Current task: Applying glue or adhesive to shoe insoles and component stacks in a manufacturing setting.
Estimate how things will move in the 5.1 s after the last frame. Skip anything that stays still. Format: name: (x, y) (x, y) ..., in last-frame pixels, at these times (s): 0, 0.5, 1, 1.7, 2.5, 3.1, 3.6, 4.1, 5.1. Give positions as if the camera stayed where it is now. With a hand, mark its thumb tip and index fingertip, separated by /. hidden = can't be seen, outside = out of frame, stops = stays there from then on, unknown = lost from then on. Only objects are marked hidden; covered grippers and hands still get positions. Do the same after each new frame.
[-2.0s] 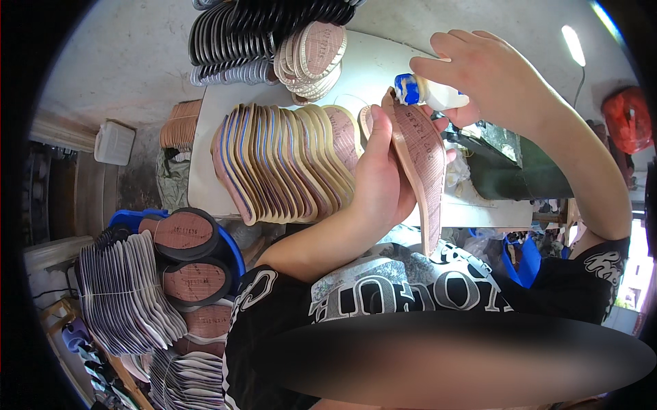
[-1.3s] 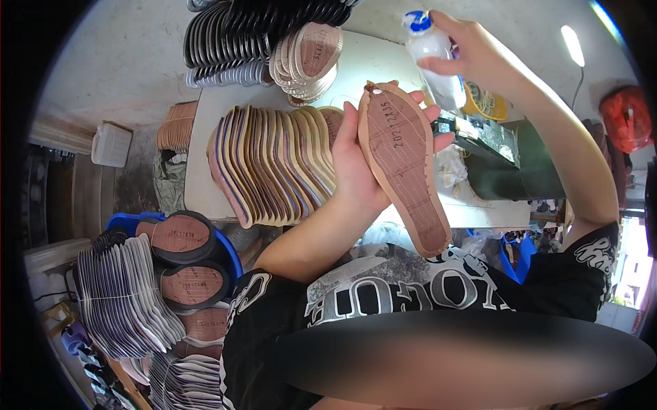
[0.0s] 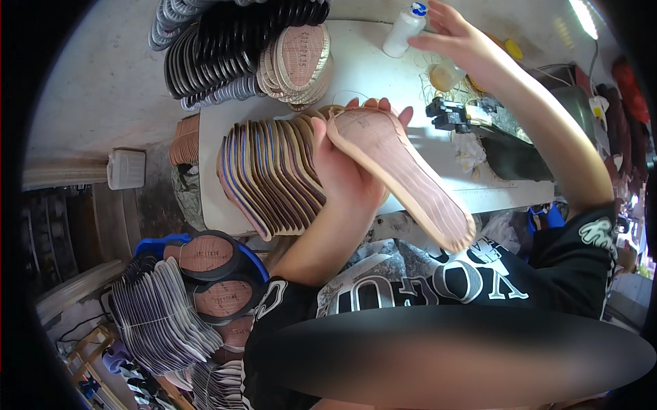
white glue bottle with blue cap: (403, 31) (415, 59) stops
pink insole with beige edging: (398, 169) (437, 174) (529, 206) (478, 223) (393, 209) (399, 215) (400, 206) (399, 222) (397, 216)
left hand: (316, 115)/(367, 103) (337, 136)/(382, 92) (473, 227)/(483, 132) (494, 260)/(474, 158) (434, 196)/(381, 155) (443, 190)/(403, 183) (439, 183)/(402, 175) (441, 214)/(398, 193) (417, 196)/(405, 182)
right hand: (420, 43)/(435, 13) (492, 261)/(482, 184) (596, 210)/(578, 187) (553, 203)/(554, 181) (420, 258)/(424, 241) (422, 250)/(431, 235) (417, 239)/(427, 230) (423, 248)/(431, 237) (413, 234)/(421, 224)

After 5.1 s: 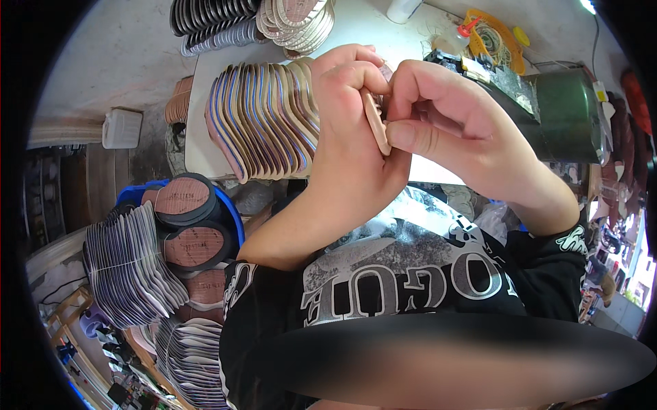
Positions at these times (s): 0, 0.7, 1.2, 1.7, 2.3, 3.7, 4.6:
pink insole with beige edging: (377, 121) (404, 144) (407, 156) (409, 170) (412, 175) (391, 162) (331, 102)
left hand: (403, 117)/(385, 76) (414, 173)/(446, 129) (432, 82)/(449, 124) (442, 104)/(443, 146) (441, 111)/(447, 147) (411, 105)/(427, 119) (347, 51)/(351, 46)
right hand: (395, 136)/(404, 127) (453, 124)/(441, 116) (470, 106)/(466, 106) (473, 125)/(456, 126) (475, 140)/(490, 141) (475, 122)/(462, 122) (512, 143)/(502, 161)

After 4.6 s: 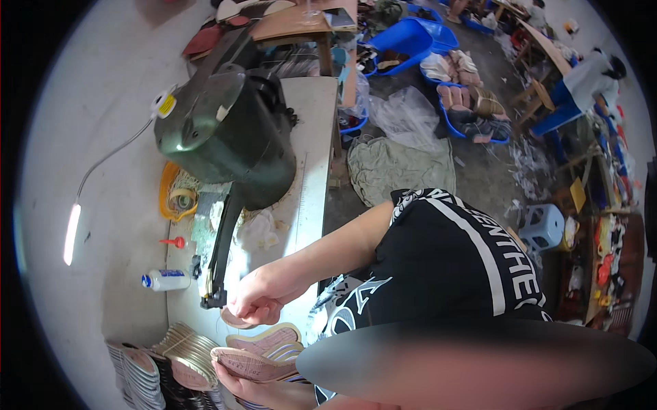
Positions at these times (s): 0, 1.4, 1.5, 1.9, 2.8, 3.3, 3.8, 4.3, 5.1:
pink insole with beige edging: (255, 365) (244, 332) (243, 334) (245, 340) (235, 321) stops
pink insole with beige edging: hidden hidden hidden hidden (260, 347) (241, 346) (226, 320) (216, 300) (209, 298)
left hand: (219, 368)/(215, 356) (254, 337)/(234, 328) (257, 338)/(235, 329) (224, 378)/(225, 362) (254, 376)/(258, 373) (212, 354)/(208, 340) (199, 328)/(192, 323) (184, 295)/(186, 288) (208, 301)/(195, 286)
right hand: (239, 319)/(259, 312) (263, 337)/(246, 330) (260, 336)/(244, 331) (266, 328)/(258, 327) (273, 343)/(275, 336) (241, 338)/(246, 344) (224, 311)/(232, 311) (241, 294)/(254, 305) (214, 301)/(220, 313)

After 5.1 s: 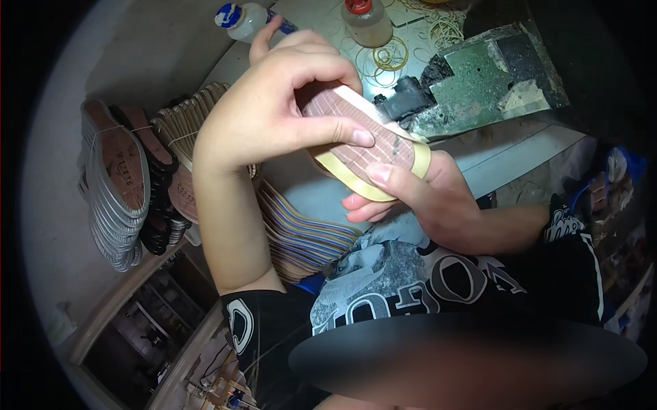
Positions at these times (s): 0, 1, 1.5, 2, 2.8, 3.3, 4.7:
pink insole with beige edging: (359, 141) (366, 219) (380, 186) (350, 155) (354, 158) (340, 190) (331, 190)
left hand: (351, 142)/(342, 93) (351, 125)/(344, 159) (333, 97)/(309, 141) (354, 137)/(329, 104) (346, 126)/(326, 109) (329, 140)/(320, 148) (252, 200)/(262, 201)
right hand: (378, 171)/(352, 176) (368, 130)/(352, 151) (407, 221)/(390, 207) (371, 183)/(356, 181) (387, 162)/(354, 174) (362, 131)/(349, 154) (368, 200)/(384, 188)

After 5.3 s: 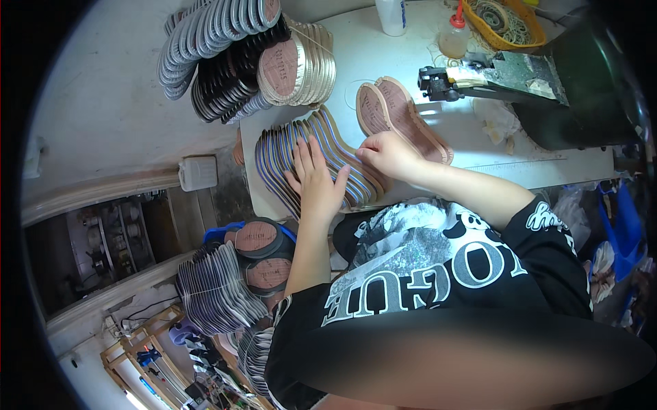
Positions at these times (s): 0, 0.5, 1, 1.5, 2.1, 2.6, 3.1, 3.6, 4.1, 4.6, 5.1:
pink insole with beige edging: (352, 154) (383, 137) (422, 141) (416, 129) (438, 110) (440, 88) (440, 86) (407, 91) (404, 129) (450, 119) (433, 92)
left hand: (346, 171)/(314, 141) (327, 106)/(360, 90) (402, 93)/(415, 84) (403, 92)/(403, 75) (419, 55)/(410, 50) (420, 28)/(410, 35) (439, 76)/(428, 60) (432, 80)/(408, 80) (434, 76)/(414, 100) (435, 65)/(402, 90) (444, 85)/(426, 72)
right hand: (362, 152)/(363, 152) (408, 145)/(386, 154) (427, 160)/(403, 153) (432, 145)/(418, 168) (474, 127)/(458, 154) (464, 123)/(441, 135) (458, 92)/(431, 103) (464, 80)/(431, 96) (447, 86)/(426, 100) (461, 167)/(444, 163) (448, 116)/(428, 125)

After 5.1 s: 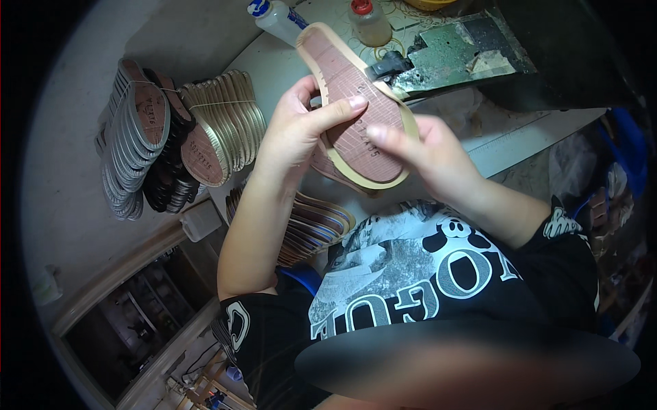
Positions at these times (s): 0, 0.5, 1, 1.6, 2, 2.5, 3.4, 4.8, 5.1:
pink insole with beige edging: (354, 111) (362, 106) (349, 108) (357, 140) (366, 131) (333, 118) (322, 140) hidden hidden
pink insole with beige edging: hidden hidden hidden hidden hidden hidden (301, 173) (366, 120) (370, 101)
left hand: (361, 101)/(347, 81) (361, 86)/(351, 48) (346, 96)/(314, 97) (352, 92)/(341, 133) (355, 103)/(343, 136) (295, 83)/(309, 107) (304, 201)/(264, 192) (324, 66)/(323, 60) (325, 43)/(332, 46)
right hand: (375, 138)/(363, 149) (375, 125)/(357, 141) (378, 95)/(356, 121) (362, 142)/(354, 117) (395, 152)/(383, 152) (382, 153)/(371, 157) (336, 183)/(332, 178) (411, 185)/(399, 199) (404, 156)/(388, 174)

